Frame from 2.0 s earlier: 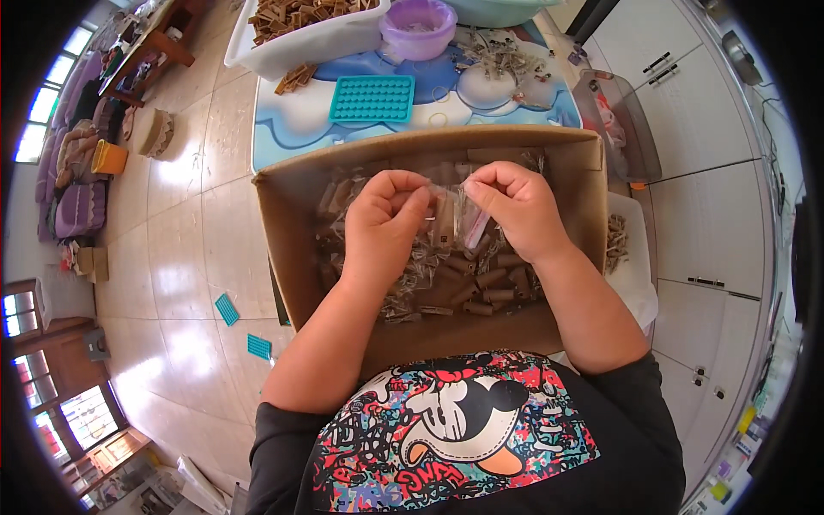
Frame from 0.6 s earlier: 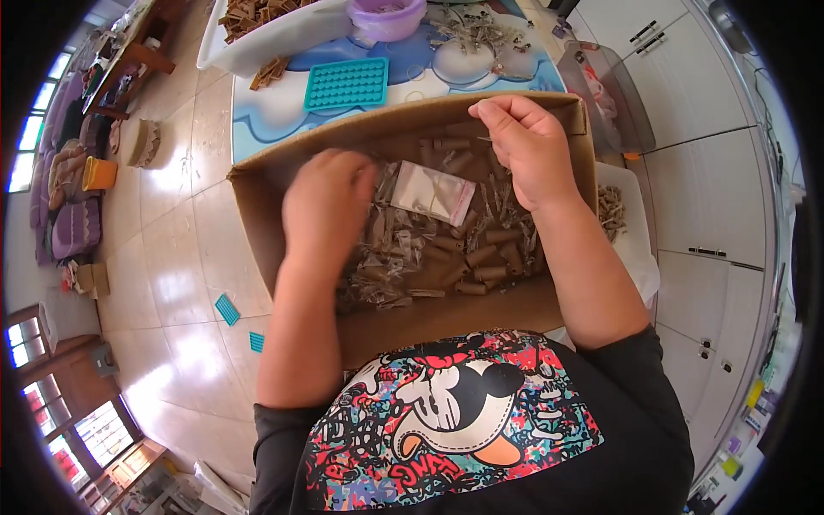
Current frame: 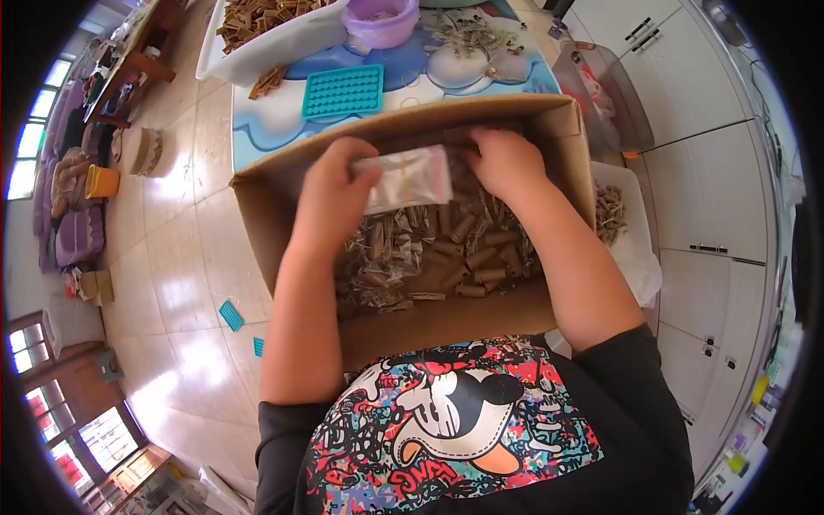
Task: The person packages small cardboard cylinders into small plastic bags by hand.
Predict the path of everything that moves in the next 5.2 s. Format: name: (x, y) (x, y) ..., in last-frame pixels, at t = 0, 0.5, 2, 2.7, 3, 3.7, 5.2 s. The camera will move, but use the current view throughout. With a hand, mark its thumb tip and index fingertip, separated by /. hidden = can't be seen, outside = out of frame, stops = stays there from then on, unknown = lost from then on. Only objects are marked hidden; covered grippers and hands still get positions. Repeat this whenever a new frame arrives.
stack of small plastic bags: (404, 179) (376, 175) stops
brown cardboard cylinder: hidden hidden (377, 166) (381, 163) (396, 171) (398, 167) (417, 148)
small packet of metal pins: hidden hidden (445, 193) (451, 139) (436, 134) (434, 171) hidden
left hand: (378, 178)/(371, 157) (279, 394)/(290, 397) (363, 165)/(365, 146) (360, 166)/(362, 150) (380, 178)/(375, 160) (381, 177)/(378, 161) (355, 176)/(343, 179)
right hand: (466, 153)/(472, 142) (463, 194)/(461, 189) (439, 174)/(432, 202) (461, 138)/(441, 148) (463, 132)/(453, 138) (438, 171)/(436, 157) (433, 143)/(428, 154)

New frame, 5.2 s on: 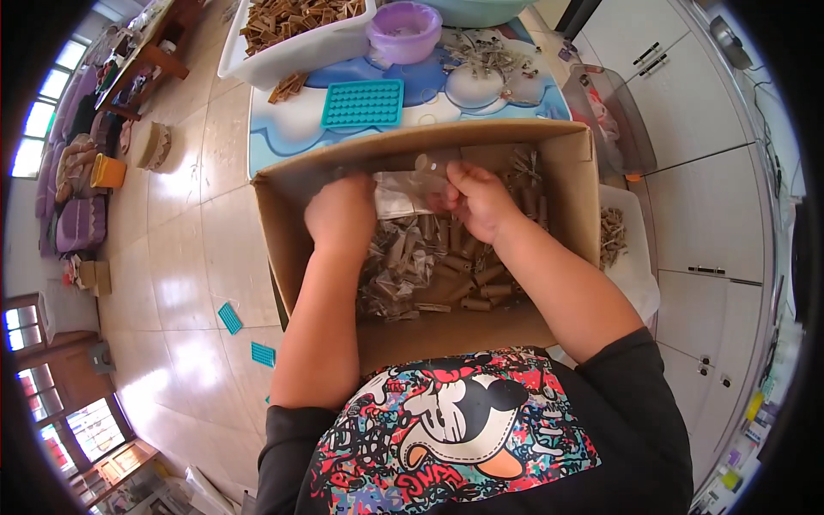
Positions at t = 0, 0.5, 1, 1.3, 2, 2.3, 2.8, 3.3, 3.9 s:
brown cardboard cylinder: (433, 165) (446, 158) (431, 187) (439, 203) (435, 217) (431, 230) (417, 245) (423, 222) (441, 228)
small packet of metal pins: hidden hidden (433, 206) hidden hidden hidden hidden (439, 223) hidden
small clear plastic bag: (390, 191) (385, 179) (411, 197) (420, 226) (416, 248) (419, 255) (415, 244) (428, 216) (444, 223)
left hand: (372, 187)/(359, 189) (368, 179)/(364, 184) (407, 208)/(404, 199) (422, 218)/(425, 223) (424, 220)/(433, 229) (433, 227)/(437, 233) (414, 187)/(430, 192) (417, 191)/(427, 185) (439, 205)/(445, 198)
right hand: (449, 161)/(443, 171) (461, 157)/(459, 153) (448, 182)/(440, 175) (455, 198)/(447, 187) (447, 213)/(444, 205) (444, 223)/(442, 212) (430, 230)/(424, 224) (456, 180)/(454, 171) (473, 158)/(471, 164)

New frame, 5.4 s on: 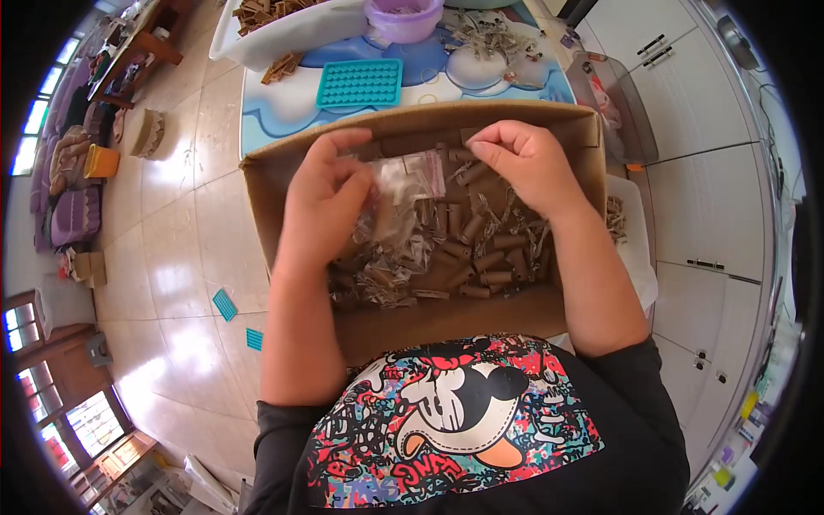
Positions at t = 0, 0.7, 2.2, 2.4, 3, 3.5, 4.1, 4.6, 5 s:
brown cardboard cylinder: hidden (444, 180) (428, 166) (438, 173) (431, 151) (434, 151) (450, 132) (437, 161) (437, 174)
small clear plastic bag: hidden hidden hidden hidden hidden (388, 174) (393, 154) (413, 182) (421, 196)
left hand: (368, 179)/(368, 149) (431, 185)/(427, 159) (426, 174)/(424, 163) (424, 174)/(423, 168) (385, 176)/(366, 179) (354, 170)/(357, 168) (370, 159)/(368, 163) (412, 194)/(411, 182) (421, 196)/(419, 186)
right hand: (477, 151)/(473, 148) (463, 184)/(467, 180) (452, 167)/(449, 161) (453, 172)/(446, 161) (451, 149)/(450, 155) (448, 153)/(447, 156) (468, 141)/(463, 127) (452, 162)/(444, 157) (449, 170)/(443, 166)

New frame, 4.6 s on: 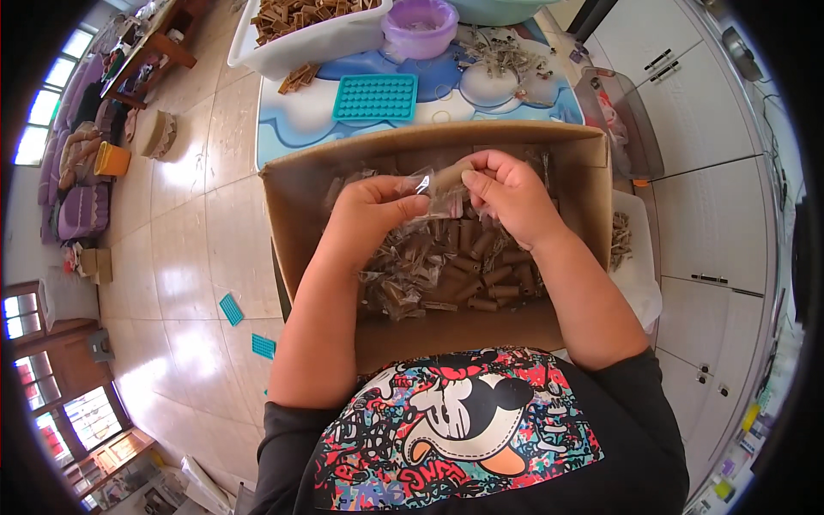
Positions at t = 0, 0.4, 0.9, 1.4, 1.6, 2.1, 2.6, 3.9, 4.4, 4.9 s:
brown cardboard cylinder: (451, 176) (450, 189) (425, 224) (429, 211) (435, 216) (448, 232) (446, 231) (443, 211) (448, 214) (446, 222)
small packet of metal pins: (452, 202) hidden hidden hidden hidden hidden hidden (456, 213) (462, 214) (460, 222)
small clear plastic bag: (427, 196) (434, 209) (428, 215) (432, 201) (437, 208) (454, 222) (448, 221) (445, 205) (448, 207) (447, 213)
left hand: (426, 207)/(425, 196) (435, 210)/(433, 199) (430, 192)/(438, 188) (423, 180)/(436, 174) (434, 183)/(442, 171) (449, 201)/(458, 193) (447, 197)/(456, 180) (420, 183)/(424, 180) (422, 183)/(428, 179) (417, 190)/(428, 186)
right hand: (465, 178)/(458, 172) (462, 185)/(456, 181) (449, 202)/(438, 187) (457, 191)/(456, 184) (464, 182)/(464, 170) (508, 141)/(501, 147) (457, 184)/(468, 177) (470, 178)/(468, 178) (470, 175)/(467, 177) (466, 172)/(461, 183)

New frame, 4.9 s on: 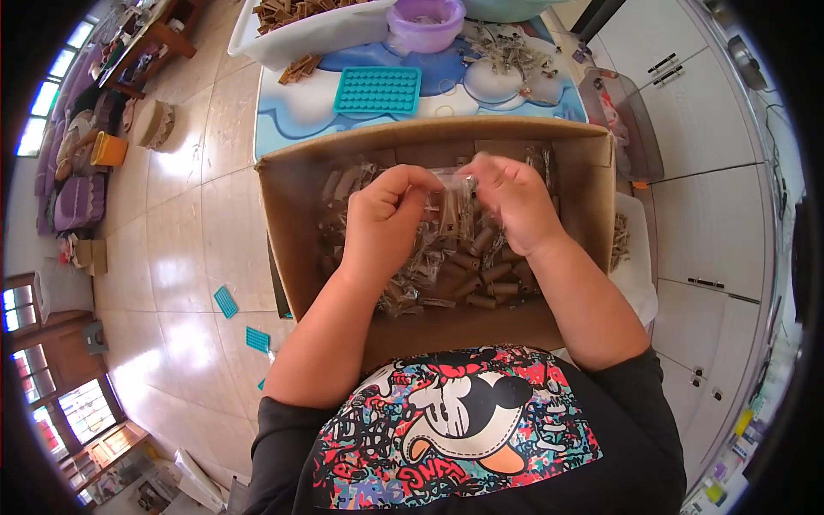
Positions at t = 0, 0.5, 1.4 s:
brown cardboard cylinder: (449, 219) (391, 213) hidden
small clear plastic bag: (451, 210) (393, 208) hidden
left hand: (420, 185)/(432, 182) (382, 179)/(383, 181) (447, 192)/(454, 175)
right hand: (472, 169)/(465, 180) (501, 164)/(498, 166) (495, 160)/(482, 177)

